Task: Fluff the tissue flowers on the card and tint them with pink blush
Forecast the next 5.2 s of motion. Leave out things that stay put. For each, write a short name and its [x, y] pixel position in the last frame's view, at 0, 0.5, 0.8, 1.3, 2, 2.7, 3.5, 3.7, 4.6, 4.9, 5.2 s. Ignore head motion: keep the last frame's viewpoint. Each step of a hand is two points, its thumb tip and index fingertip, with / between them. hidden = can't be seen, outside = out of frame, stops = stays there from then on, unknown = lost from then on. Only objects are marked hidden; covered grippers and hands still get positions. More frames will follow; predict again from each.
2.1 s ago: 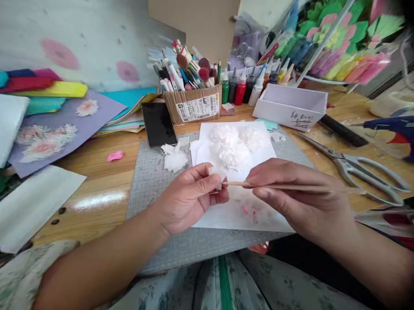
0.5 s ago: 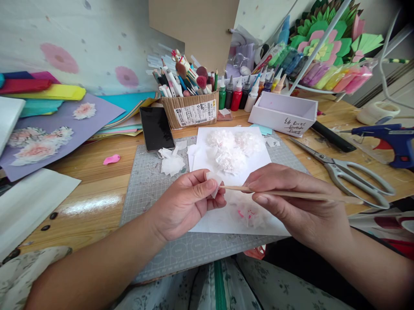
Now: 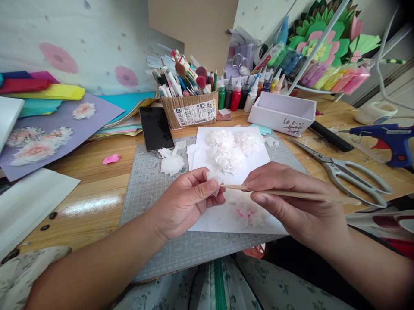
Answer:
wooden sculpting stick: [289, 195] [288, 190] [287, 191] [296, 195] [322, 184] [299, 206] [302, 198] [297, 204] [296, 211] [280, 204] [285, 193]
white tissue piece: [214, 181] [217, 184] [221, 193] [230, 188] hidden hidden hidden hidden hidden hidden hidden
white tissue piece: hidden hidden hidden hidden hidden [240, 224] [253, 214] [253, 213] [255, 213] [254, 208] [252, 210]
left hand: [221, 182]/[211, 188] [227, 190]/[217, 191] [234, 203]/[220, 195] [229, 190]/[220, 199] [223, 187]/[221, 168] [242, 216]/[238, 220] [250, 210]/[250, 215] [249, 206]/[248, 213] [257, 203]/[247, 215] [255, 203]/[245, 213] [252, 211]/[243, 210]
right hand: [251, 198]/[244, 194] [251, 195]/[248, 191] [249, 198]/[250, 199] [252, 200]/[252, 199] [289, 191]/[289, 191] [274, 213]/[277, 220] [273, 204]/[276, 209] [272, 210]/[273, 215] [271, 213]/[267, 220] [259, 205]/[261, 215] [263, 201]/[265, 207]

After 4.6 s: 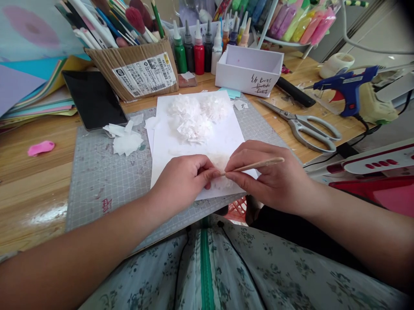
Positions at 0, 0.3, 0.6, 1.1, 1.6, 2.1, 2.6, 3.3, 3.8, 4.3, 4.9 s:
wooden sculpting stick: [252, 166] [241, 164] [244, 151] [255, 160] [252, 165] [264, 163] [278, 165] [245, 156] [254, 169] [284, 151] [267, 100]
white tissue piece: hidden hidden hidden hidden hidden [221, 190] [223, 184] [222, 178] [224, 181] hidden hidden
left hand: [221, 169]/[212, 183] [219, 168]/[210, 181] [218, 178]/[209, 178] [209, 168]/[205, 169] [175, 157]/[175, 146] [218, 187]/[216, 191] [219, 178]/[216, 180] [215, 188]/[211, 183] [208, 179]/[212, 182] [227, 235]/[222, 231] [145, 128]/[152, 120]
right hand: [229, 173]/[227, 181] [221, 169]/[224, 179] [224, 164]/[226, 170] [232, 172]/[233, 181] [233, 175]/[231, 183] [239, 175]/[237, 179] [244, 175]/[242, 182] [228, 166]/[229, 171] [234, 180]/[235, 187] [263, 153]/[265, 154] [247, 99]/[252, 109]

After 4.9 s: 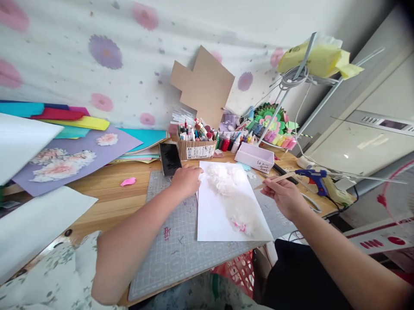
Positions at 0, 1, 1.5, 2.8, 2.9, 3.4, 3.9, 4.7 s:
wooden sculpting stick: [274, 180] [266, 193] [279, 232] [275, 234] [275, 234] [279, 218] [276, 225] [234, 172]
white tissue piece: hidden [241, 204] [249, 235] [249, 231] [248, 231] [248, 230] [248, 230] hidden
left hand: [200, 179]/[203, 175] [238, 204]/[235, 205] [236, 235]/[239, 241] [242, 230]/[238, 232] [239, 230]/[238, 233] [238, 231]/[245, 235] [235, 229]/[241, 237] [235, 230]/[248, 231]
right hand: [265, 178]/[266, 182] [256, 196]/[255, 199] [264, 233]/[261, 238] [258, 233]/[253, 229] [257, 231]/[253, 229] [263, 221]/[262, 223] [259, 225]/[257, 224] [231, 177]/[228, 177]

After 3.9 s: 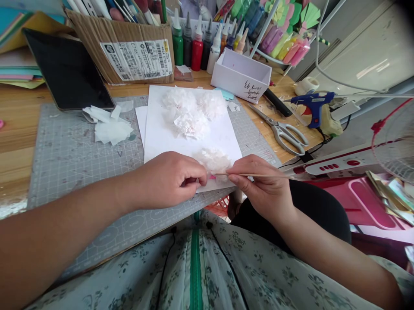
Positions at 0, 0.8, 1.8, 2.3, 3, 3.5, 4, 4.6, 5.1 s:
wooden sculpting stick: [254, 175] [199, 100] [265, 148] [276, 218] [246, 208] [247, 212] [278, 193] [231, 140] [192, 95]
white tissue piece: hidden hidden [213, 168] [216, 187] [213, 184] [212, 182] [215, 180] hidden hidden
left hand: [195, 183]/[205, 190] [196, 184]/[215, 182] [210, 173]/[202, 172] [209, 186]/[201, 192] [205, 183]/[205, 186] [203, 182]/[213, 181] [200, 182]/[210, 178] [217, 215]/[205, 213] [172, 140]/[150, 101]
right hand: [229, 176]/[226, 175] [194, 109]/[191, 111] [241, 155]/[231, 167] [247, 212]/[242, 209] [230, 201]/[221, 190] [234, 204]/[223, 200] [249, 184]/[237, 188] [112, 143]/[113, 143] [164, 130]/[172, 129]

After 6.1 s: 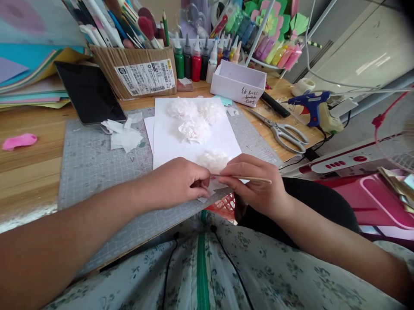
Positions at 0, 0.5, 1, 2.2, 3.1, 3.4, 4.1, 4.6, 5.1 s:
wooden sculpting stick: [243, 178] [258, 174] [257, 188] [272, 187] hidden hidden [232, 153] [265, 169] [254, 192]
white tissue piece: hidden hidden hidden hidden hidden [115, 141] [212, 173] [201, 192] [217, 186]
left hand: [207, 193]/[202, 195] [212, 180]/[209, 182] [215, 186]/[207, 182] [207, 187]/[214, 192] [209, 188]/[222, 183] [208, 188]/[221, 185] [207, 165]/[210, 175] [198, 193]/[196, 195] [208, 185]/[203, 186]
right hand: [222, 183]/[221, 180] [237, 176]/[234, 177] [236, 190]/[232, 191] [246, 186]/[242, 189] [141, 151]/[129, 143] [130, 142]/[133, 146] [215, 165]/[217, 167] [258, 163]/[237, 173] [240, 191]/[230, 183]

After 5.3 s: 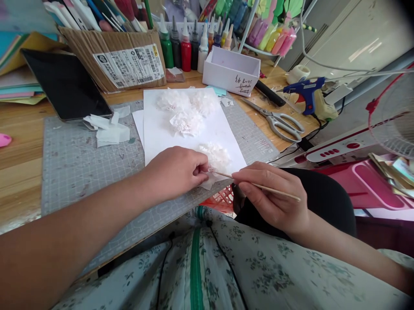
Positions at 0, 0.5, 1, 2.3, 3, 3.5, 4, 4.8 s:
wooden sculpting stick: [257, 185] [252, 199] [249, 195] [246, 189] [245, 192] [245, 196] [242, 201] [268, 203]
right hand: [243, 186]/[229, 181] [235, 197]/[223, 193] [235, 195]/[223, 190] [232, 189]/[223, 185] [230, 191]/[220, 187] [229, 191]/[221, 186] [230, 194]/[221, 189] [245, 192]/[232, 193]

